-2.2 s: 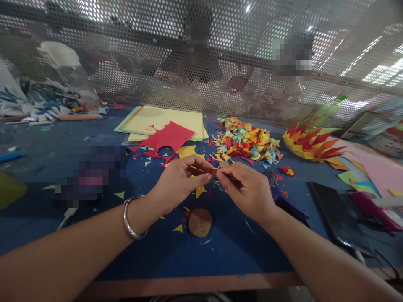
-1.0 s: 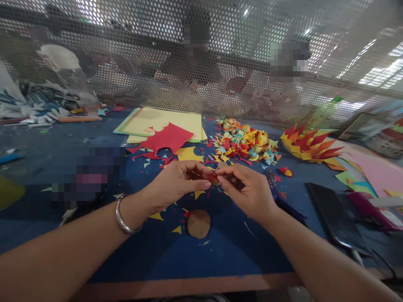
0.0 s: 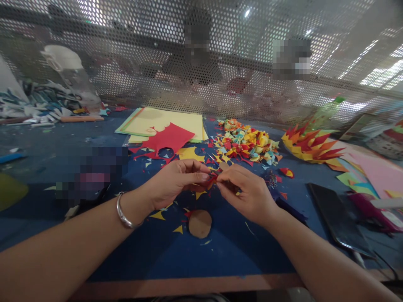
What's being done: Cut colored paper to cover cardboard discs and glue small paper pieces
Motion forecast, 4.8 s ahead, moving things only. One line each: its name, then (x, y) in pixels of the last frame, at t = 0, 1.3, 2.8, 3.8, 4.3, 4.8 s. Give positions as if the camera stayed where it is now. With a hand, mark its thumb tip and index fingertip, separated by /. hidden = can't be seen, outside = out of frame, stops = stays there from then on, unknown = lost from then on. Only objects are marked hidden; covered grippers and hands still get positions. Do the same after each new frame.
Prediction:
small red and yellow paper piece: (212, 178) (203, 176) (207, 194) (206, 199) stops
blue hot glue gun: (290, 207) hidden (303, 207) (253, 224) stops
left hand: (213, 177)/(209, 173) (202, 173)/(200, 167) (207, 187)/(206, 192) (206, 193)/(206, 199) stops
right hand: (220, 184)/(217, 187) (242, 190)/(237, 184) (288, 214)/(294, 235) (247, 235)/(252, 245) (248, 234)/(249, 241) (249, 233)/(249, 242)

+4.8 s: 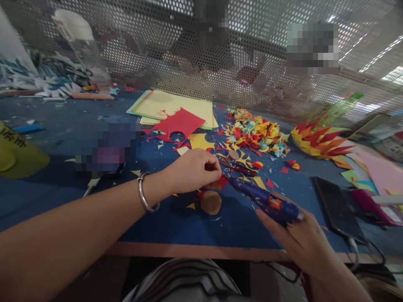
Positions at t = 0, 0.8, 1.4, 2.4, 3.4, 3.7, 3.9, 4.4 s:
small red and yellow paper piece: (220, 181) (224, 175) (228, 168) (227, 165) (225, 173) (220, 183) (206, 182) (206, 182)
blue hot glue gun: (268, 202) (278, 197) (301, 188) (300, 199) stops
pale yellow paper piece: (183, 150) (183, 150) (183, 150) (183, 150) (183, 150) (183, 150) (183, 150) (187, 160)
left hand: (220, 175)/(218, 181) (224, 173)/(226, 174) (225, 167)/(228, 164) (229, 166)/(219, 166) (216, 148)/(213, 145) (199, 144)/(200, 143) (188, 143)/(190, 143) (187, 156)/(181, 152)
right hand: (260, 211)/(258, 219) (269, 210)/(266, 211) (298, 195)/(299, 187) (230, 175)/(232, 174) (230, 176)/(230, 182) (224, 185)/(229, 193) (224, 183)/(229, 190) (246, 165)/(247, 171)

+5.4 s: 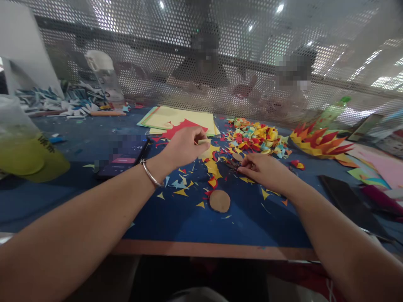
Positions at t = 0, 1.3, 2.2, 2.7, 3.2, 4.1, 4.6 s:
small dark scissors: (237, 166) (243, 155) stops
pale yellow paper piece: (205, 148) (233, 153) (225, 147) (226, 147) (225, 146) (226, 150) (227, 151)
left hand: (209, 144)/(204, 145) (236, 147)/(226, 150) (221, 139)/(221, 140) (220, 139)/(221, 141) (230, 147)/(228, 145) (231, 150)/(233, 150) (231, 152)/(231, 152)
right hand: (241, 169)/(244, 171) (243, 147)/(244, 161) (242, 154)/(243, 164) (242, 155)/(245, 166) stops

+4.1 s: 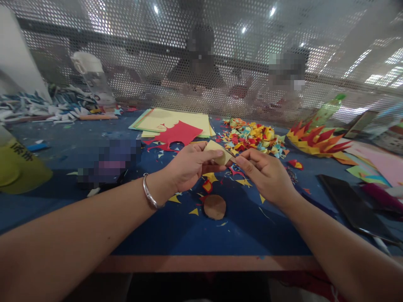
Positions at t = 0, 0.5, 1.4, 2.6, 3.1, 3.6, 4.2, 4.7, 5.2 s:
pale yellow paper piece: (217, 153) (218, 154) (220, 158) (223, 161) (223, 163) (223, 164) (224, 166) (224, 168) hidden
left hand: (225, 153)/(226, 152) (224, 154)/(225, 154) (227, 158)/(226, 161) (227, 162)/(227, 161) (228, 165)/(227, 164) (228, 166)/(225, 165) (229, 169)/(226, 167) (230, 171)/(225, 170) (208, 165)/(209, 164)
right hand: (235, 158)/(236, 168) (235, 160)/(236, 170) (234, 161)/(235, 170) (234, 161)/(238, 172) (233, 162)/(237, 173) (232, 163)/(237, 174) (231, 165)/(235, 173) (233, 164)/(236, 173) (234, 158)/(240, 167)

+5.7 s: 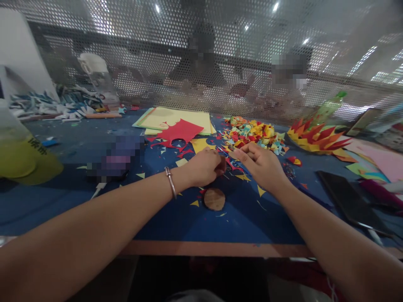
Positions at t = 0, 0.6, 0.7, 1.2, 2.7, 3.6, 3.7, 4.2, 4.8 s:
small dark scissors: (232, 154) (234, 165) (234, 165) (228, 172) hidden hidden hidden (243, 172) (243, 172)
left hand: (219, 171)/(221, 172) (219, 163)/(220, 166) (217, 162)/(218, 164) (211, 158)/(212, 161) (218, 167)/(225, 169) (219, 169)/(222, 172) (220, 164)/(223, 167) (226, 157)/(227, 161) (228, 157)/(231, 160)
right hand: (234, 151)/(239, 159) (231, 166)/(237, 167) (232, 168)/(237, 166) (229, 175)/(230, 175) (230, 169)/(232, 171) (230, 166)/(230, 170) (231, 164)/(229, 166) (233, 160)/(233, 157) (236, 158)/(236, 161)

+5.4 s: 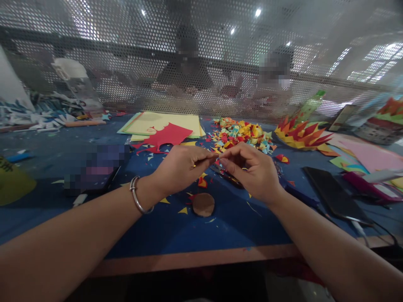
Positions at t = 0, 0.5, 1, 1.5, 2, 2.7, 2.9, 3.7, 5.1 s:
left hand: (213, 160)/(219, 161) (217, 158)/(217, 146) (216, 164)/(214, 137) (215, 165)/(214, 135) (215, 162)/(212, 129) (216, 160)/(210, 131) (216, 161)/(211, 134) (217, 162)/(213, 146) (216, 170)/(216, 149)

